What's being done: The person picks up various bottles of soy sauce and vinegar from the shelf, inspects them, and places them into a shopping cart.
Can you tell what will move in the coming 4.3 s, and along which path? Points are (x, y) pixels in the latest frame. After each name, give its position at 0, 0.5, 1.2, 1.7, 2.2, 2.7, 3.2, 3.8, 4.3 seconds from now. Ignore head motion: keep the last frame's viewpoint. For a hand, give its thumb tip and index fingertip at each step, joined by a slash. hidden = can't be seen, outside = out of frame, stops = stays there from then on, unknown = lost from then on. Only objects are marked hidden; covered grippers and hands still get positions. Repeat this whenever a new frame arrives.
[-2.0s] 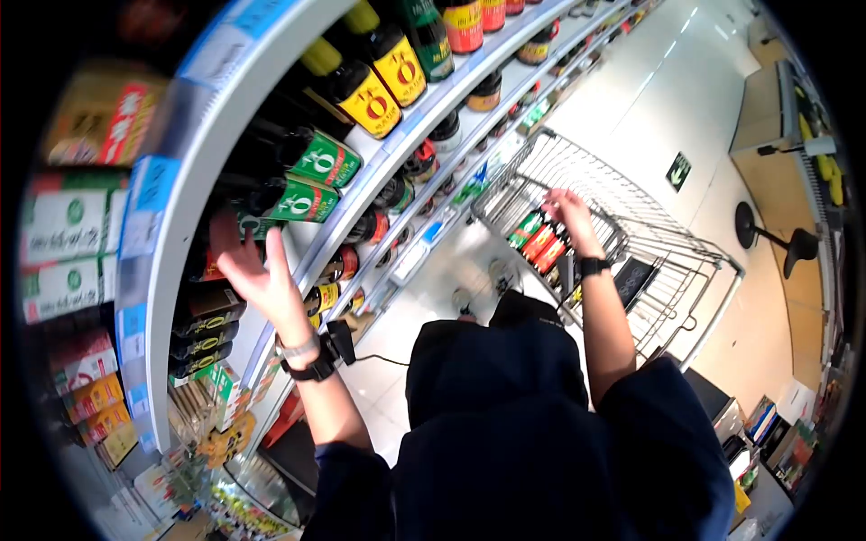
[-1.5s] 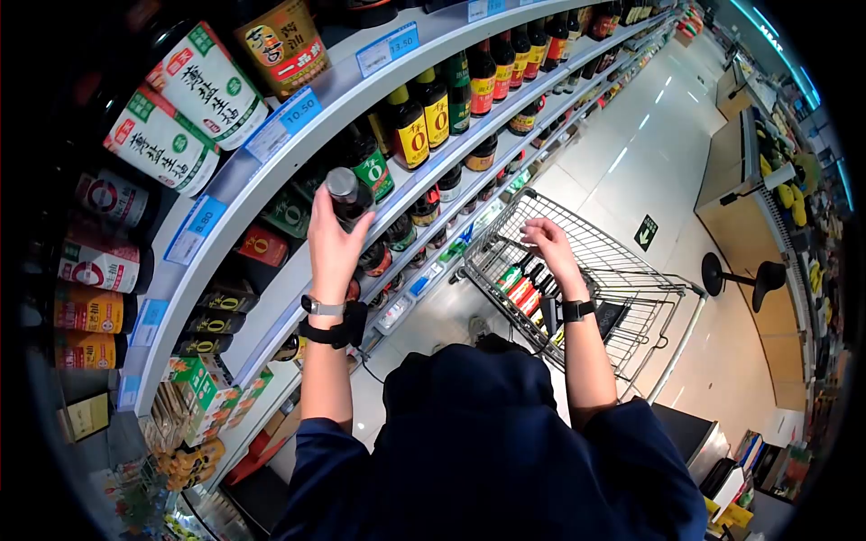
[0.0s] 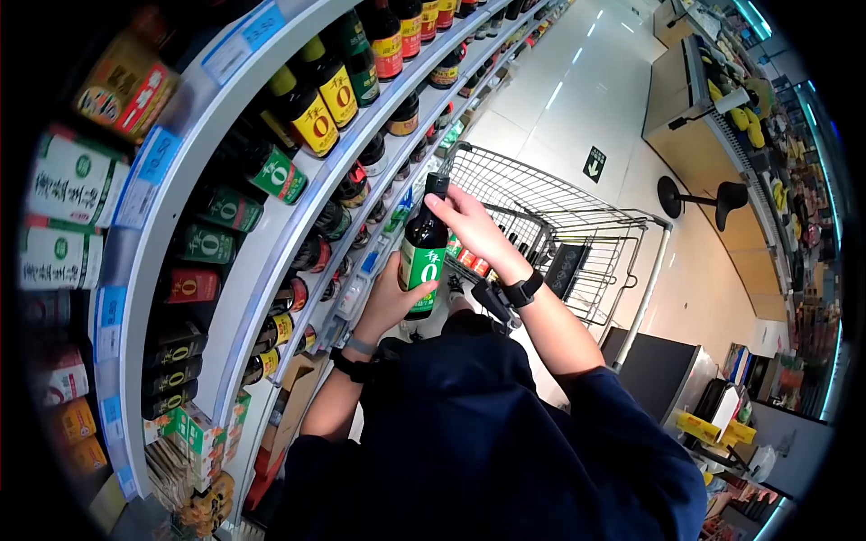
green-label soy sauce bottle: (425, 256) (471, 193) (446, 222) (445, 236) (446, 228) stops
green-label soy sauce bottle: (268, 168) (268, 168) (268, 168) (268, 168) (268, 168) (268, 168) (270, 176) (323, 250) (416, 205)
left hand: (434, 279)/(421, 250) (420, 256)/(409, 223) (417, 305)/(412, 298) (424, 331)/(413, 332) (416, 338)/(404, 322) (327, 344)/(313, 326) (272, 401)/(251, 388) (326, 308)/(279, 267) (414, 230)/(401, 203)
right hand: (427, 197)/(437, 208) (483, 154)/(487, 165) (450, 193)/(462, 199) (452, 206)/(461, 215) (457, 213)/(472, 194) (302, 186)/(306, 122) (253, 204)/(260, 149) (309, 244)/(319, 196) (425, 147)/(421, 157)

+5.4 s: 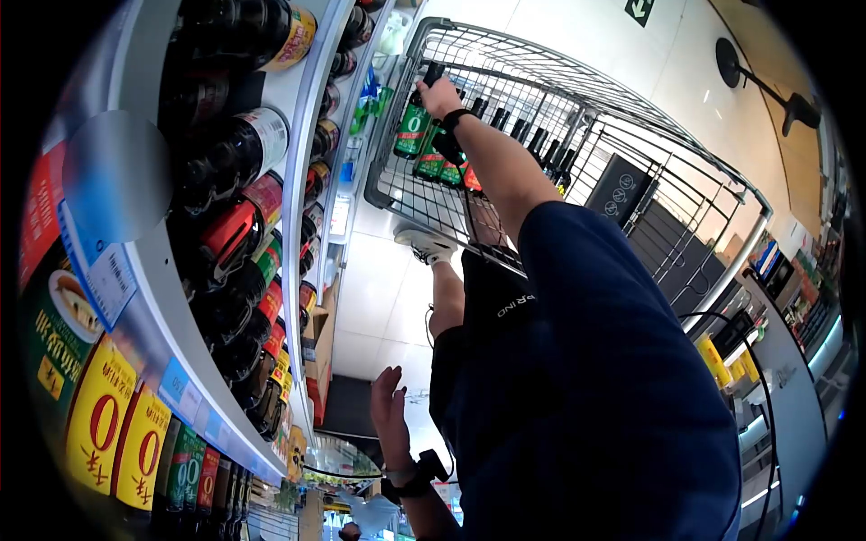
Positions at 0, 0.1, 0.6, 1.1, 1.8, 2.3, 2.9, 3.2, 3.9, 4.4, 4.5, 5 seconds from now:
green-label soy sauce bottle: (415, 119) (414, 123) (413, 136) stops
yellow-label bottle with yellow cap: (141, 457) (141, 457) (141, 457) (141, 457) (145, 477) outside (483, 428) (547, 304) (556, 125) (553, 123) (554, 123) (568, 133)
left hand: (400, 386)/(390, 364) (403, 389)/(393, 367) (400, 389)/(391, 368) (351, 426)/(339, 407) (340, 488)/(331, 479) (336, 535)/outside (437, 487)/(446, 427) (532, 371)/(522, 312) (481, 292)/(477, 260) (503, 291)/(497, 268) (502, 292)/(498, 269) (488, 313)/(477, 296)
right hand: (414, 80)/(437, 83) (413, 82)/(432, 87) (415, 102)/(430, 104) (397, 166)/(371, 140) outside outside outside/(526, 497) (565, 376)/(577, 291) (553, 131)/(549, 103) (553, 127)/(546, 103) (554, 124)/(548, 102) (549, 133)/(555, 117)

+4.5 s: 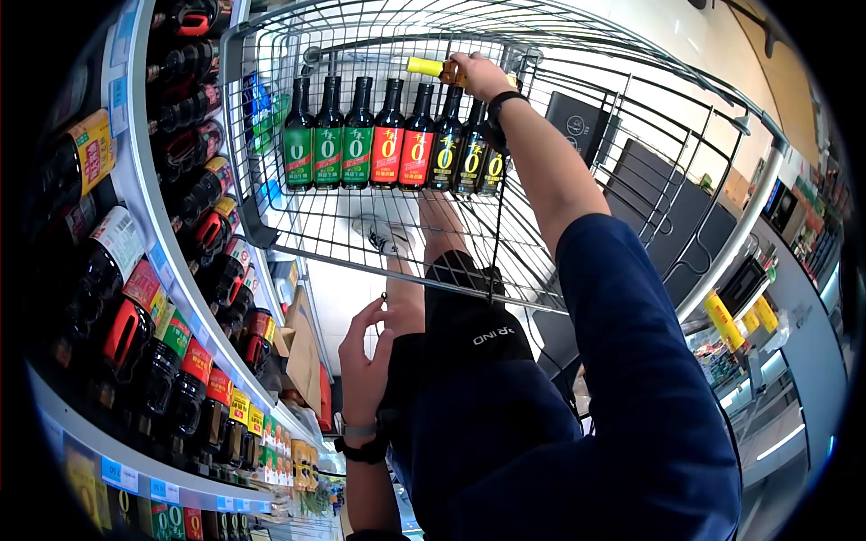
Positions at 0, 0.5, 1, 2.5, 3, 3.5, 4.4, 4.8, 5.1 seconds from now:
yellow-label bottle with yellow cap: (467, 76) (483, 83) stops
yellow-label bottle with yellow cap: hidden hidden hidden outside outside (475, 71) (481, 53) (479, 54) (486, 60)
left hand: (388, 327)/(381, 298) (374, 356)/(360, 336) (292, 503)/(273, 493) outside (393, 491)/(300, 485) (345, 218)/(339, 194) (343, 219)/(344, 211) (340, 217)/(340, 209) (322, 262)/(326, 239)
right hand: (466, 76)/(451, 53) (458, 90)/(461, 68) (166, 521)/(129, 518) unknown

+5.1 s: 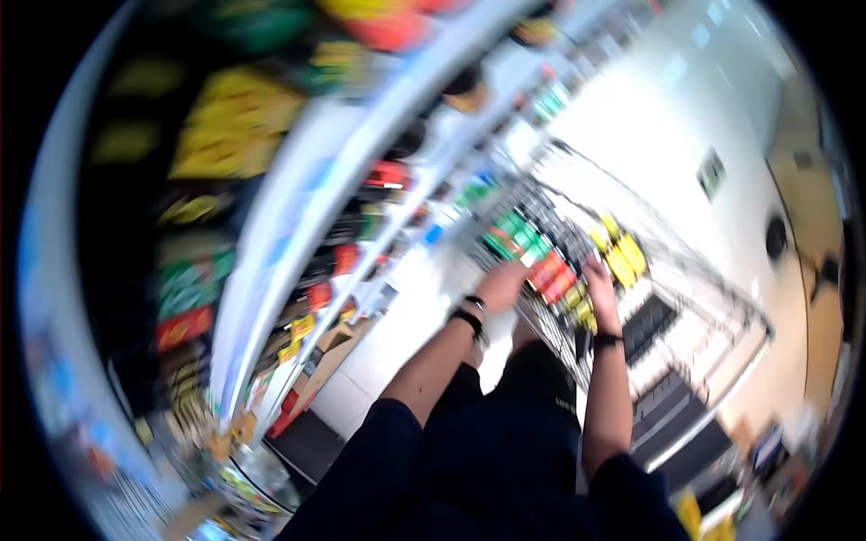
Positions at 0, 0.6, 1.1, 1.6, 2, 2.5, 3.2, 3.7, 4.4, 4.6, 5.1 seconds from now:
orange-label dark soy sauce bottle: (103, 463) (103, 463) (97, 454) outside (264, 510) (467, 480) (611, 310) (596, 313) stops
left hand: (518, 278)/(527, 270) (146, 498)/(124, 507) (101, 453)/(107, 455) outside (303, 506)/(260, 484) (484, 479)/(455, 449) (470, 357)/(473, 312) (494, 347)/(509, 311) (535, 338)/(542, 316) (522, 335)/(530, 313) (502, 343)/(507, 317)
right hand: (584, 263)/(583, 254) (301, 365)/(277, 346) (281, 437)/(252, 421) (256, 492)/(228, 468) outside/(219, 506) (445, 515)/(534, 484) (608, 297)/(629, 284) (594, 303)/(612, 297) (596, 303)/(613, 300) (592, 302)/(610, 302) (593, 305)/(604, 311)

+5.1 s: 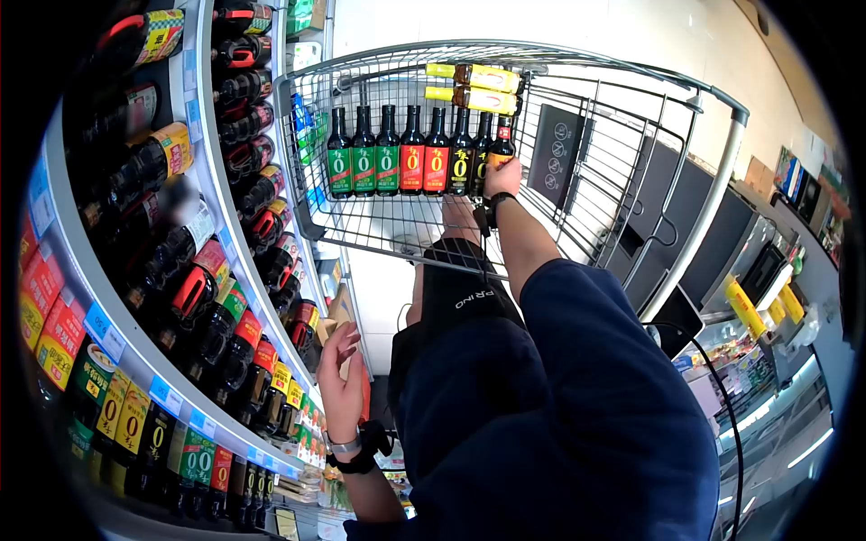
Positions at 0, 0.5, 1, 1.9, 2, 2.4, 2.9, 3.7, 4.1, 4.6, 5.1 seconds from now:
gold-label soy sauce bottle with gold cap: outside outside outside outside outside outside hidden (143, 433) (350, 105) (368, 95) (375, 92)
left hand: (357, 350)/(347, 321) (358, 376)/(346, 352) (290, 503)/(277, 499) (314, 525)/(307, 523) (314, 524)/(307, 522) (318, 523)/(304, 520) (295, 531)/(279, 530) (223, 442)/(201, 418) (310, 334)/(304, 320) (342, 341)/(341, 334) (357, 336)/(354, 331)
right hand: (489, 161)/(507, 159) (478, 171)/(489, 165) (391, 187)/(393, 182) outside outside unknown

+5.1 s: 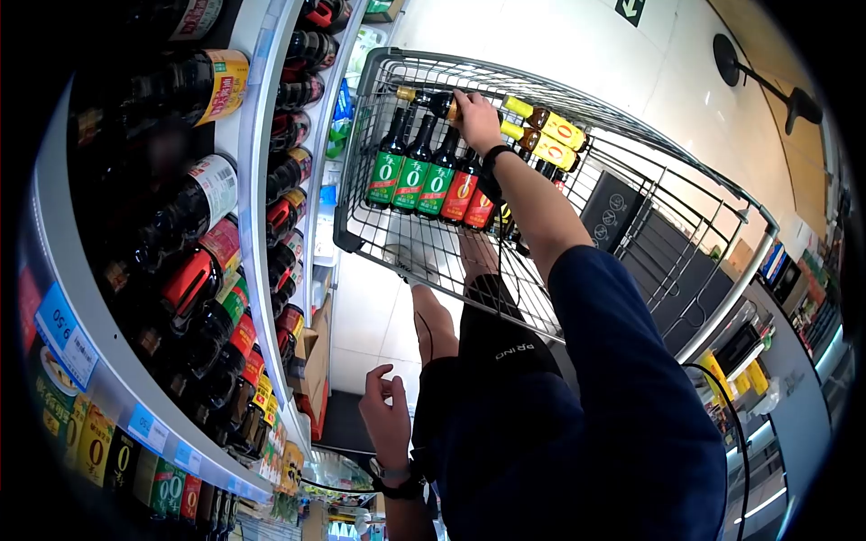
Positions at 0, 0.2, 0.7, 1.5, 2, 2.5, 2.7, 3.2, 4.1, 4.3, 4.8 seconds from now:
orange-label dark soy sauce bottle: outside outside outside outside outside outside outside outside outside outside (456, 402)
left hand: (396, 376)/(391, 368) (399, 375)/(396, 367) (346, 423)/(343, 412) outside outside unknown
right hand: (455, 118)/(454, 88) (459, 117)/(460, 87) (481, 203)/(481, 181) (308, 373)/(296, 355) (367, 378)/(358, 365) unknown

